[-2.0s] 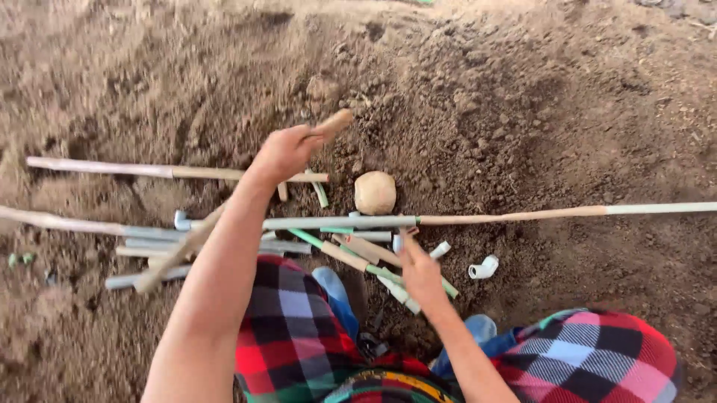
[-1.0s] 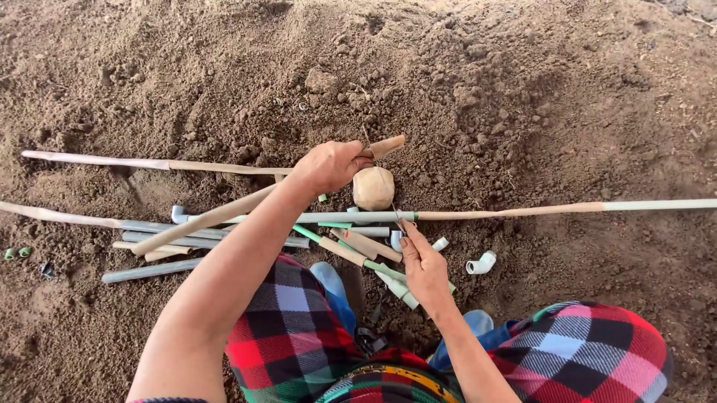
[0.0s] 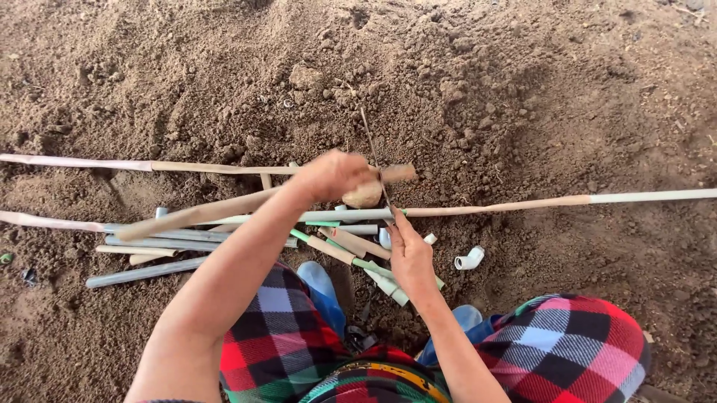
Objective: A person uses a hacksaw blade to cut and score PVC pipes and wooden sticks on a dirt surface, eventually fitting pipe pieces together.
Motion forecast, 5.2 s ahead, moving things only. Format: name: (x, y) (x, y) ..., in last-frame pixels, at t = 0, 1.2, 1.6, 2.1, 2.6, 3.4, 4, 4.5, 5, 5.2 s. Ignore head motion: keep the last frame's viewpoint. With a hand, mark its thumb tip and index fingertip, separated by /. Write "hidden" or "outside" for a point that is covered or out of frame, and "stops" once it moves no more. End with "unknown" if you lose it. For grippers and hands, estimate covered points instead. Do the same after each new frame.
tan flexible pipe: (258, 200) (244, 197) (239, 199) (254, 199) (264, 204) (228, 202) (224, 204) (242, 203) (248, 195) (220, 197)
hacksaw blade: (380, 177) (380, 199) (382, 201) (387, 201) (377, 164) (370, 200) (386, 197) (376, 194) (362, 164) (367, 208)
left hand: (372, 180)/(358, 189) (353, 165)/(335, 162) (336, 145)/(332, 152) (359, 160)/(349, 153) (375, 183)/(367, 177) (329, 150)/(318, 156) (327, 145)/(312, 148) (351, 158)/(339, 159) (354, 165)/(347, 167) (317, 140)/(320, 146)
right hand: (395, 232)/(392, 209) (400, 239)/(398, 225) (397, 252)/(397, 227) (402, 240)/(400, 220) (396, 214)/(393, 197) (385, 243)/(389, 230) (404, 241)/(402, 223) (392, 231)/(390, 218) (381, 214)/(376, 202) (374, 236)/(370, 223)

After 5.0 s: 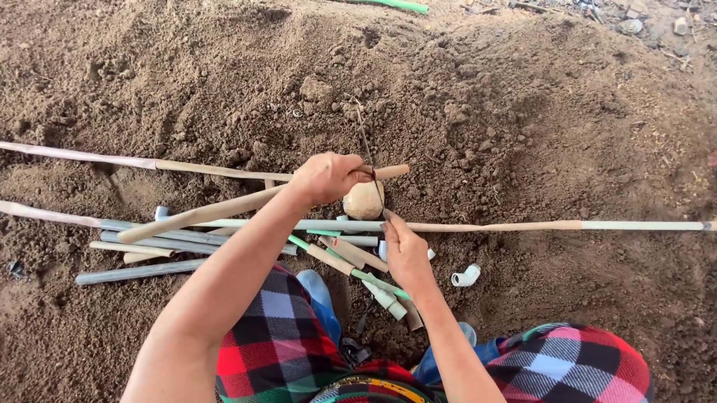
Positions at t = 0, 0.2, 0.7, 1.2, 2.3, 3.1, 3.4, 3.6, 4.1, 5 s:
tan flexible pipe: (260, 199) (233, 199) (231, 201) (243, 206) (239, 209) (231, 219) (223, 224) (223, 225) (263, 190) (269, 216)
hacksaw blade: (374, 177) (375, 220) (382, 216) (381, 198) (381, 218) (376, 213) (376, 209) (381, 210) (380, 211) (385, 171)
left hand: (366, 177)/(358, 179) (331, 151)/(333, 157) (335, 157)/(323, 158) (349, 170)/(337, 172) (348, 171)/(337, 174) (349, 168)/(336, 175) (350, 169)/(338, 175) (348, 171)/(337, 178) (354, 170)/(344, 179) (388, 196)/(370, 196)
right hand: (390, 226)/(385, 214) (381, 248)/(377, 234) (396, 243)/(393, 228) (402, 239)/(396, 230) (396, 251)/(392, 237) (393, 253)/(392, 239) (399, 250)/(391, 242) (402, 249)/(391, 240) (399, 255)/(396, 240) (398, 216)/(392, 210)

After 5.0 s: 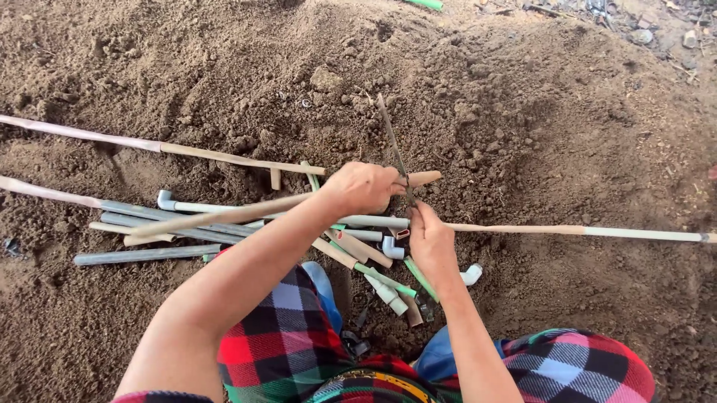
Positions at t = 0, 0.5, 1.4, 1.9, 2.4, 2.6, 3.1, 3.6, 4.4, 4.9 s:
tan flexible pipe: (280, 205) (273, 202) (244, 211) (252, 204) (256, 202) (263, 208) (268, 203) (223, 219) (263, 197) (278, 200)
hacksaw blade: (401, 166) (394, 182) (402, 211) (422, 195) (394, 207) (393, 183) (389, 205) (395, 223) (398, 202) (396, 165)
left hand: (402, 191)/(383, 190) (395, 187)/(374, 183) (369, 162)/(352, 163) (376, 163)/(358, 166) (373, 177)/(358, 172) (387, 177)/(370, 173) (382, 186)/(364, 182) (341, 138)/(339, 140) (377, 170)/(362, 165) (395, 189)/(379, 186)
right hand: (412, 211)/(406, 205) (404, 229)/(401, 218) (414, 252)/(414, 232) (430, 246)/(429, 227) (410, 253)/(407, 236) (407, 222)/(405, 209) (395, 249)/(395, 235) (407, 273)/(407, 255) (410, 243)/(408, 228) (396, 214)/(392, 206)

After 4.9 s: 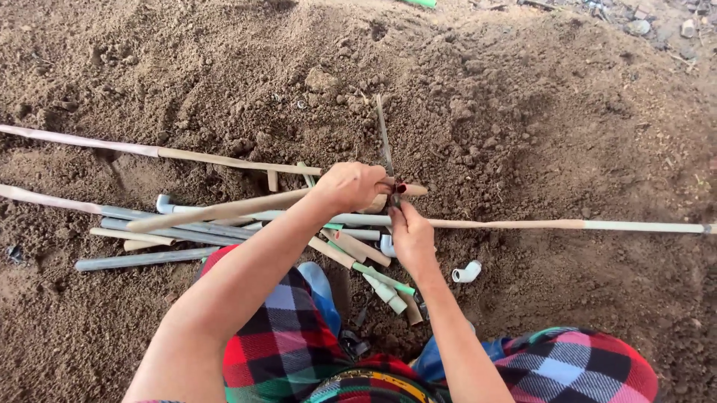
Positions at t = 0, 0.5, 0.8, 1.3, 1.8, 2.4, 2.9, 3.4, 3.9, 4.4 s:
tan flexible pipe: (273, 200) (192, 269) (228, 220) (271, 201) (333, 123) (257, 198) (236, 232) (346, 128) (306, 204) (312, 202)
hacksaw blade: (389, 163) (384, 206) (389, 208) (387, 164) (399, 207) (390, 214) (387, 184) (398, 215) (395, 205) (389, 203)
left hand: (389, 187)/(373, 184) (354, 148)/(342, 154) (360, 155)/(344, 155) (385, 182)/(372, 177) (341, 132)/(341, 134) (364, 160)/(350, 159) (376, 164)/(360, 162) (352, 136)/(344, 148) (365, 143)/(361, 158) (372, 144)/(366, 158)
right hand: (390, 212)/(386, 204) (398, 250)/(395, 236) (399, 248)/(402, 233) (394, 204)/(390, 197) (408, 252)/(401, 243) (406, 255)/(403, 243) (399, 229)/(386, 225) (411, 252)/(399, 247) (401, 253)/(406, 235) (397, 251)/(401, 234)

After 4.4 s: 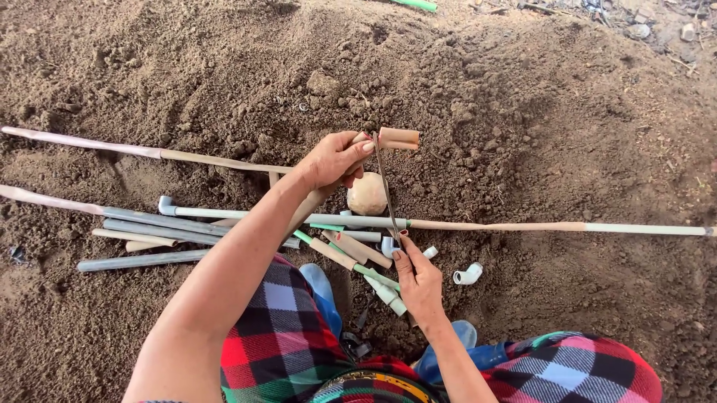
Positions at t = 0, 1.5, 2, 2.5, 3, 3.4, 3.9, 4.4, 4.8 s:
tan flexible pipe: (311, 203) (279, 185) (264, 143) (260, 157) (247, 177) (276, 157) (372, 181) (297, 203) (270, 189)
hacksaw blade: (389, 204) (413, 179) (392, 212) (388, 193) (392, 227) (410, 229) (392, 151) (430, 156) (405, 165)
left hand: (372, 145)/(365, 158) (377, 176)/(362, 170) (356, 149)/(347, 150) (353, 167)/(354, 169) (326, 133)/(327, 126) (336, 137)/(336, 144) (386, 197)/(380, 188) (392, 176)/(380, 177) (384, 174)/(366, 175)
right hand: (397, 251)/(401, 235) (417, 225)/(408, 220) (401, 244)/(398, 235) (395, 222)/(394, 215) (390, 241)/(390, 238) (408, 245)/(417, 234) (389, 204)/(407, 185) (395, 189)/(398, 196) (387, 199)/(396, 205)

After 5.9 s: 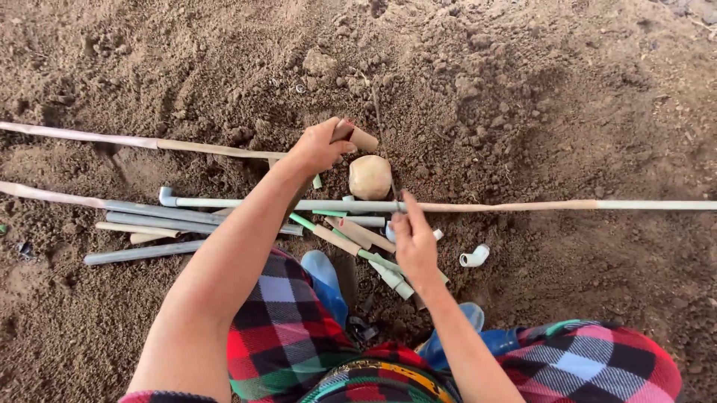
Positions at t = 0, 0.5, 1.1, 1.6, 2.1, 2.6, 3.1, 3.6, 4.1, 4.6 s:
tan flexible pipe: (342, 131) (356, 135) (350, 127) (230, 181) (212, 186) (199, 192) (217, 205) (219, 228) (365, 169) (364, 172)
hacksaw blade: (389, 166) (377, 198) (383, 190) (370, 204) (368, 206) (366, 217) (372, 214) (397, 182) (381, 178) (381, 187)
left hand: (355, 145)/(338, 142) (356, 128)/(354, 132) (347, 129)/(350, 131) (350, 151)/(337, 151) (345, 158)/(339, 151) (342, 157)/(331, 149) (345, 151)/(334, 147) (374, 168)/(367, 159) (375, 189)/(376, 184) (377, 192)/(372, 191)
right hand: (394, 213)/(402, 193) (385, 236)/(388, 215) (393, 230)/(394, 210) (380, 236)/(373, 221) (377, 229)/(368, 218) (374, 239)/(362, 233) (378, 240)/(368, 236) (400, 203)/(392, 206) (384, 203)/(382, 181) (384, 199)/(390, 171)

